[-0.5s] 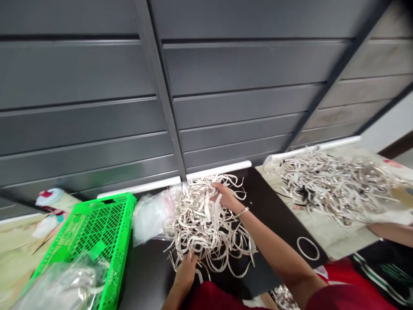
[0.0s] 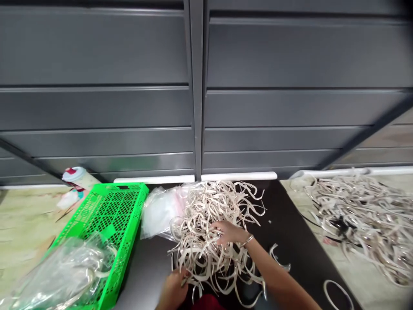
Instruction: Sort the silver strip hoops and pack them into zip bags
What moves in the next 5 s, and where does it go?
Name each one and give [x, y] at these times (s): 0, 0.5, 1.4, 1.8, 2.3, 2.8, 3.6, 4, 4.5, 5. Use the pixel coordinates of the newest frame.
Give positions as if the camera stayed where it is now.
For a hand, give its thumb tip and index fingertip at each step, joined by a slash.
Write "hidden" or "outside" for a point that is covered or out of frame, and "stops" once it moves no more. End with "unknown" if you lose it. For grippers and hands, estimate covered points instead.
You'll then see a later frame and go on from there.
tangled pile of silver strip hoops: [213, 232] [216, 223] [224, 236] [222, 245] [221, 251] [227, 270] stops
small bunch of silver strip hoops: hidden hidden hidden hidden hidden [205, 272] [193, 289] [183, 292] [181, 294] [188, 294]
silver strip hoop: hidden hidden hidden hidden hidden hidden hidden hidden [213, 232] outside
left hand: [183, 281]/[190, 278] [198, 228]/[201, 203] [202, 243]/[204, 224] [192, 262]/[194, 246] [195, 277]/[199, 263] [201, 288]/[201, 268] [193, 299]/[195, 279] outside/[201, 298] outside/[202, 309] [195, 305]/[203, 300]
right hand: [216, 244]/[211, 227] [222, 213]/[219, 193] [228, 217]/[225, 209] [225, 234]/[218, 223] [232, 233]/[222, 225] [205, 269]/[199, 261] outside [219, 262]/[216, 255] [217, 244]/[216, 244] outside

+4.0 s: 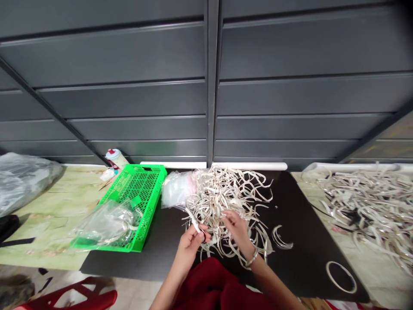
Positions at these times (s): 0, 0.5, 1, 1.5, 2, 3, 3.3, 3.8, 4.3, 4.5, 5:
small bunch of silver strip hoops: [194, 222] [193, 223] [198, 221] [204, 232] [208, 234] [195, 240] [204, 241] [205, 243] [207, 230] [208, 230] [196, 240]
silver strip hoop: hidden [219, 196] [211, 250] [215, 238] hidden hidden hidden hidden hidden hidden hidden
left hand: [205, 233]/[207, 230] [204, 233]/[207, 234] [202, 225]/[208, 228] [203, 227]/[213, 233] [203, 247]/[212, 250] unknown
right hand: [222, 217]/[221, 214] [222, 203]/[221, 205] [218, 237]/[215, 239] [216, 219]/[215, 218] [217, 220]/[213, 222] [229, 220]/[229, 208] [220, 232]/[218, 218] [221, 237]/[219, 232] [212, 234]/[212, 240] [210, 232]/[212, 239] [211, 220]/[212, 230]

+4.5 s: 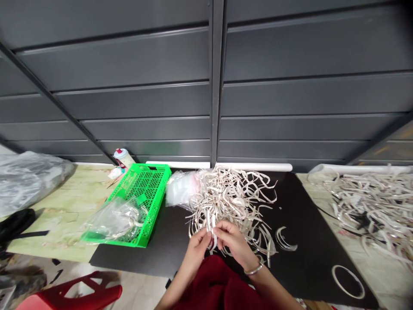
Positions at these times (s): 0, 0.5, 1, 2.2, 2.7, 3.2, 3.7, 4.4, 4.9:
small bunch of silver strip hoops: [211, 226] [200, 236] [180, 236] [191, 227] [203, 211] [199, 219] [205, 224] [196, 222] [203, 216]
silver strip hoop: hidden hidden hidden [261, 201] [225, 206] [218, 225] hidden hidden hidden
left hand: [214, 232]/[217, 239] [195, 223]/[199, 220] [175, 223]/[175, 221] [191, 222]/[194, 219] [210, 220]/[209, 216] [201, 218]/[202, 213] [203, 221]/[203, 216] [200, 225]/[200, 222] [206, 222]/[208, 220]
right hand: [213, 228]/[215, 236] [214, 217]/[215, 227] [197, 226]/[195, 229] [249, 202]/[251, 206] [224, 207]/[228, 215] [232, 215]/[225, 217] [227, 226]/[225, 231] [244, 215]/[246, 217] [228, 219]/[226, 228]

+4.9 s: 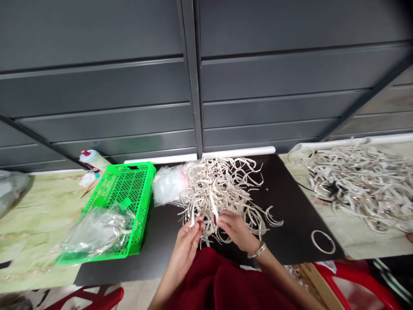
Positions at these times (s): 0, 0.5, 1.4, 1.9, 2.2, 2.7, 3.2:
small bunch of silver strip hoops: [193, 218] [190, 226] [182, 227] [176, 231] [182, 226] [195, 216] [195, 216]
silver strip hoop: [214, 208] [211, 222] hidden hidden hidden hidden hidden
silver strip hoop: hidden hidden hidden hidden [256, 177] [225, 202] hidden
left hand: [197, 225]/[199, 221] [192, 219]/[190, 218] [189, 226]/[189, 225] [185, 229]/[185, 228] unknown
right hand: [220, 216]/[219, 225] [221, 218]/[222, 209] [252, 215]/[253, 220] [251, 180]/[253, 179] [249, 185]/[251, 183] [226, 211]/[226, 211] [203, 231]/[204, 231]

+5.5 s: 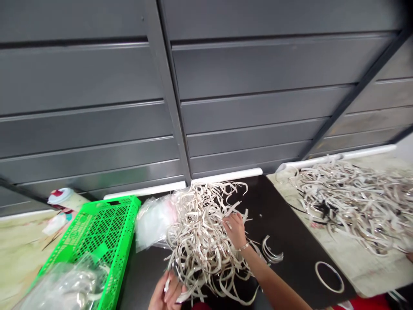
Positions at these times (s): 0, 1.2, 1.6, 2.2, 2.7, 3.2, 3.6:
small bunch of silver strip hoops: [173, 286] [183, 284] [172, 277] [160, 282] [155, 291] [172, 286] [169, 283]
silver strip hoop: hidden hidden hidden hidden [229, 202] [218, 252] [225, 289]
left hand: [172, 274]/[167, 285] [182, 298]/[193, 288] [185, 292]/[188, 286] [167, 289]/[169, 284] [156, 296]/[160, 288] [170, 287]/[178, 279] [178, 298]/[181, 290]
right hand: [224, 221]/[221, 223] [189, 308]/outside [194, 288]/[191, 287] unknown

